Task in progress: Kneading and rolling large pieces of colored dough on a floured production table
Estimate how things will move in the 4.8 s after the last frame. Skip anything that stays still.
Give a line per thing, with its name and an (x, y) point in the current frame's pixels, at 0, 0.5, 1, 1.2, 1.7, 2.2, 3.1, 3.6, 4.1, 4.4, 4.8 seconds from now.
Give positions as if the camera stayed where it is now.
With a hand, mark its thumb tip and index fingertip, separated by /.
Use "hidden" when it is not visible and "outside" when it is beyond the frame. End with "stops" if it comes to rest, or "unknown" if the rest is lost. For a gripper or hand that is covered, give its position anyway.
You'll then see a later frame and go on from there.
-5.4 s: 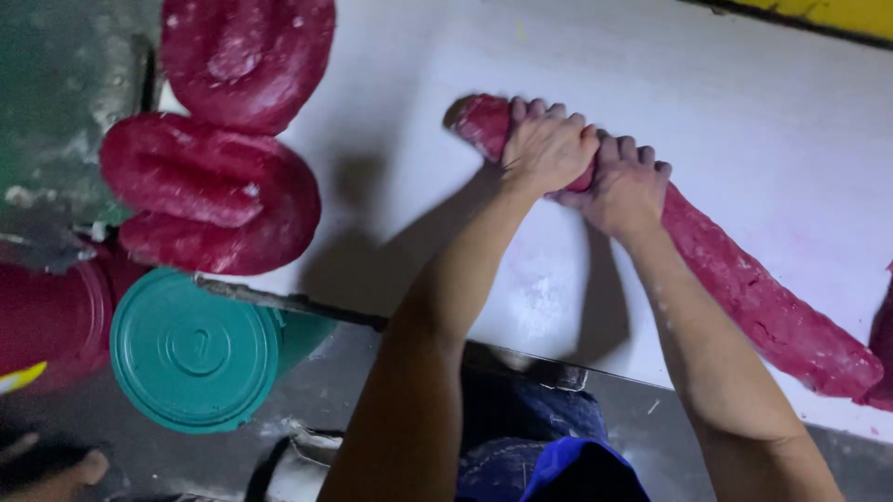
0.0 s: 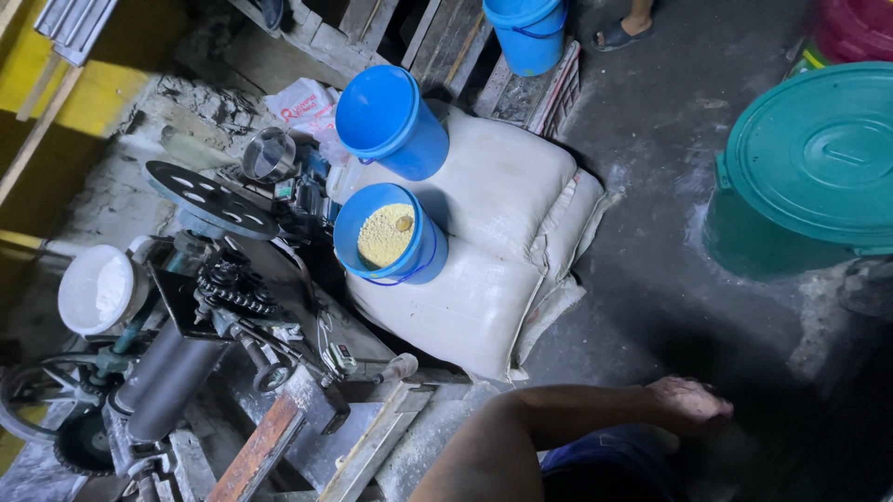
left hand: (720, 422)/(728, 415) (719, 420)/(733, 414) (710, 419)/(733, 409) (738, 423)/(746, 418) outside outside outside outside outside outside outside

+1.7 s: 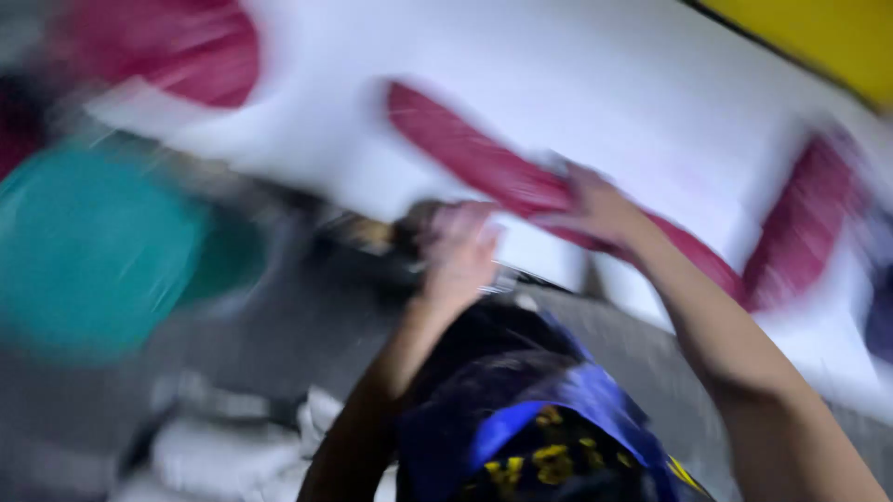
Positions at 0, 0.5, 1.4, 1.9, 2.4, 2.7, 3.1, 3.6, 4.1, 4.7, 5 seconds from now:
long smooth red dough roll: (561, 204) (593, 197) (624, 289) (626, 224) (612, 222) (646, 247) (653, 250) (631, 214) (622, 198) (624, 170) (618, 156)
left hand: (503, 230)/(500, 208) (661, 203)/(630, 185) (609, 322)/(644, 281) (680, 298)/(726, 239) (675, 301)/(723, 249) (682, 356)/(756, 289) (717, 343)/(745, 289) (576, 212)/(599, 140) (522, 165)/(548, 93) (506, 116)/(524, 36) (492, 28)/(499, 0)
right hand: (524, 221)/(557, 161) (724, 246)/(723, 240) (695, 362)/(708, 337) (719, 323)/(758, 274) (711, 332)/(752, 283) (710, 369)/(770, 318) (718, 346)/(762, 291) (603, 240)/(665, 198) (547, 191)/(583, 126) (519, 133)/(552, 66) (464, 95)/(490, 37)

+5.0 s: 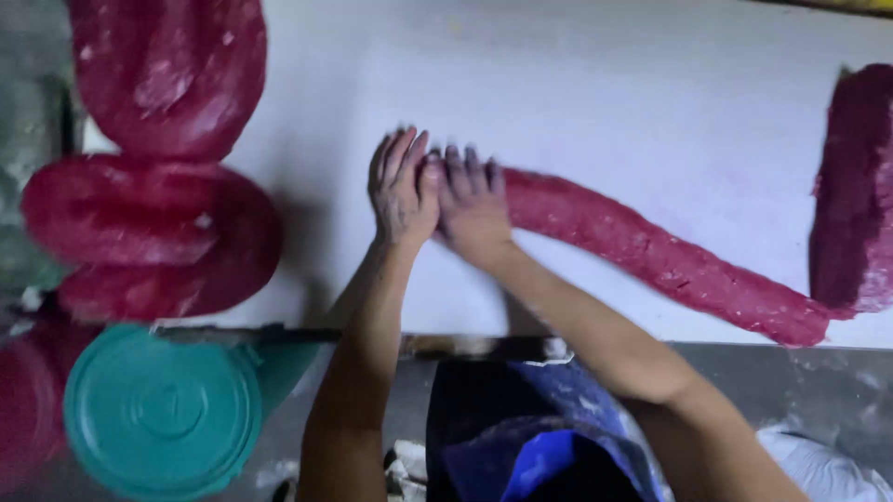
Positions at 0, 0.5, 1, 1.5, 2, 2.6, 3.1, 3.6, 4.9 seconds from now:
long smooth red dough roll: (614, 231) (635, 233) (629, 217) (636, 206) (646, 172) (649, 164) (684, 183) (694, 177) (622, 186)
left hand: (433, 164)/(427, 134) (483, 203)/(480, 148) (493, 118)/(479, 119) (480, 179)/(503, 93) (510, 139)/(490, 90) (482, 155)/(460, 89) (642, 245)/(617, 222) (644, 230)/(659, 141) (584, 246)/(520, 225)
right hand: (431, 220)/(432, 163) (530, 247)/(557, 191) (482, 188)/(504, 122) (612, 250)/(662, 191) (583, 175)/(604, 106) (534, 157)/(544, 78) (713, 257)/(739, 206) (792, 295)/(808, 234) (720, 134)/(724, 128)

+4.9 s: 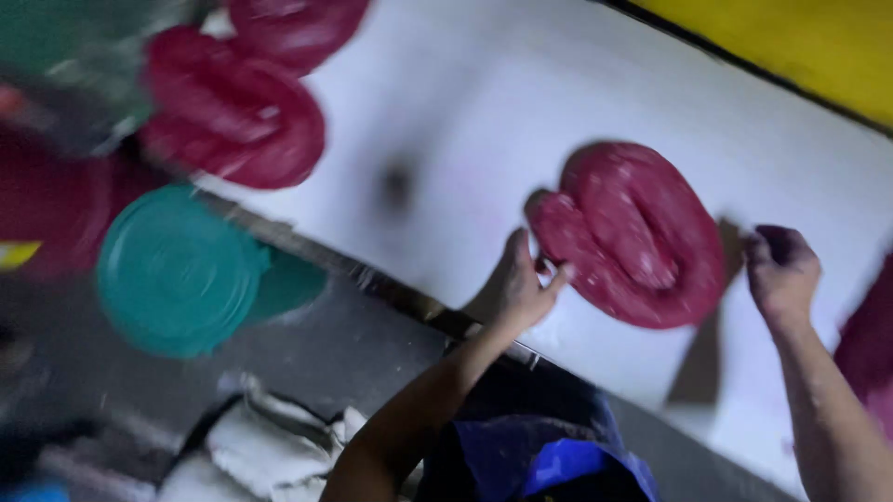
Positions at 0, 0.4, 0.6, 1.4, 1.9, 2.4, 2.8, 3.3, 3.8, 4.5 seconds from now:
long smooth red dough roll: (631, 234) (624, 263) (605, 283) (439, 39) (448, 46) stops
flour-dusted red dough slab: (871, 349) (871, 349) (871, 349) (871, 349) (879, 350) (880, 340) (845, 313) (733, 266) (716, 289) (748, 328)
left hand: (570, 267)/(524, 230) (601, 274)/(537, 245) (578, 259)/(531, 231) (452, 53)/(423, 2) (622, 278)/(621, 238) (704, 344)/(708, 291) (709, 331)/(712, 290) outside (865, 215)/(826, 205) (773, 363)/(792, 323)
right hand: (749, 232)/(756, 229) (705, 208)/(654, 228) (673, 234)/(635, 244) (543, 248)/(552, 219) outside outside (840, 314)/outside (753, 319)/(856, 295) (737, 411)/(785, 361) (784, 406)/(825, 376)

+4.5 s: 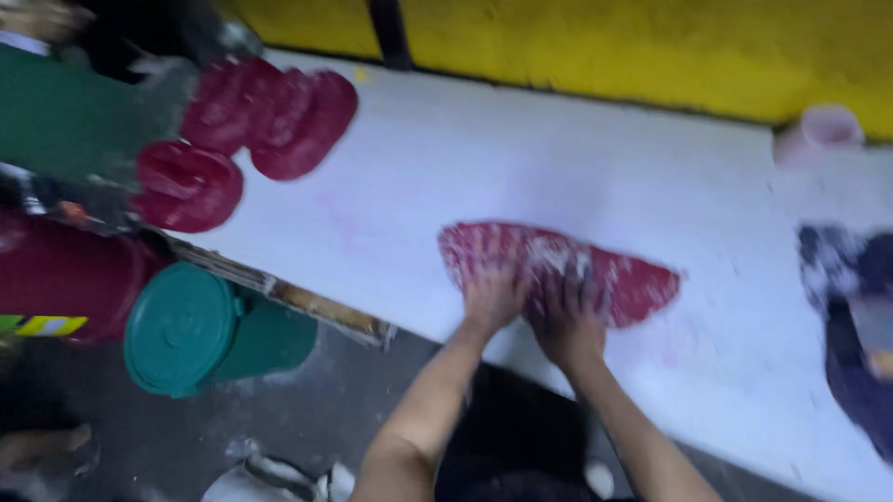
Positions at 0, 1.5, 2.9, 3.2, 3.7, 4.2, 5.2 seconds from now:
flour-dusted red dough slab: (558, 272) (559, 210) (573, 198) (572, 192) (573, 192) (581, 185) (566, 174)
left hand: (527, 276)/(516, 236) (606, 251)/(596, 189) (616, 237)/(618, 166) (618, 244)/(649, 147) (668, 210)/(663, 160) (612, 202)/(591, 148) (549, 171)/(527, 133)
right hand: (532, 306)/(548, 272) (643, 185)/(643, 202) (656, 188)/(681, 190) (671, 170)/(699, 175) (664, 146)/(667, 167) (598, 168)/(617, 148) (557, 174)/(579, 137)

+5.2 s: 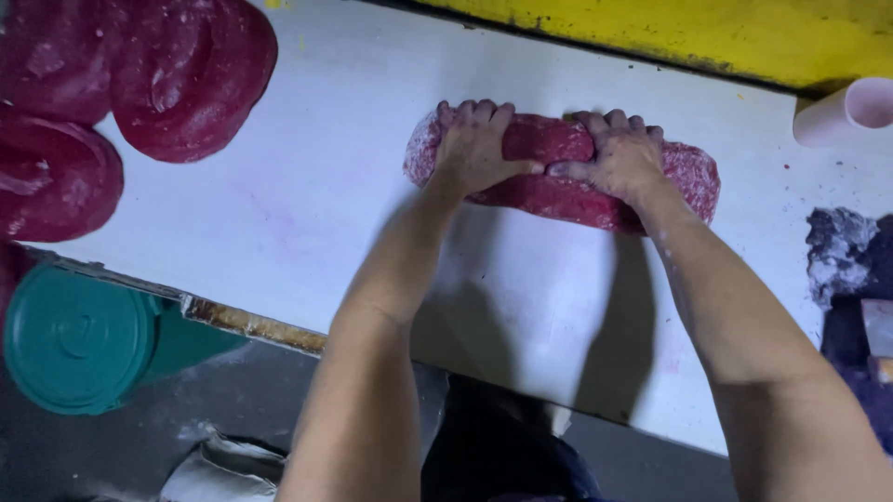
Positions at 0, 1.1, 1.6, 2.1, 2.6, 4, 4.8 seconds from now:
flour-dusted red dough slab: (561, 167) (526, 205) (543, 245) (555, 250) (562, 250) (566, 258) (578, 265)
left hand: (543, 168)/(512, 111) (487, 179)/(462, 155) (519, 230)/(506, 200) (558, 285)/(589, 233) (605, 322)/(660, 242) (661, 330)/(711, 289) (625, 353)/(666, 258)
right hand: (554, 172)/(578, 118) (531, 227)/(563, 181) (535, 288)/(564, 223) (590, 302)/(617, 241) (628, 326)/(672, 245) (732, 295)/(714, 289) (658, 318)/(717, 272)

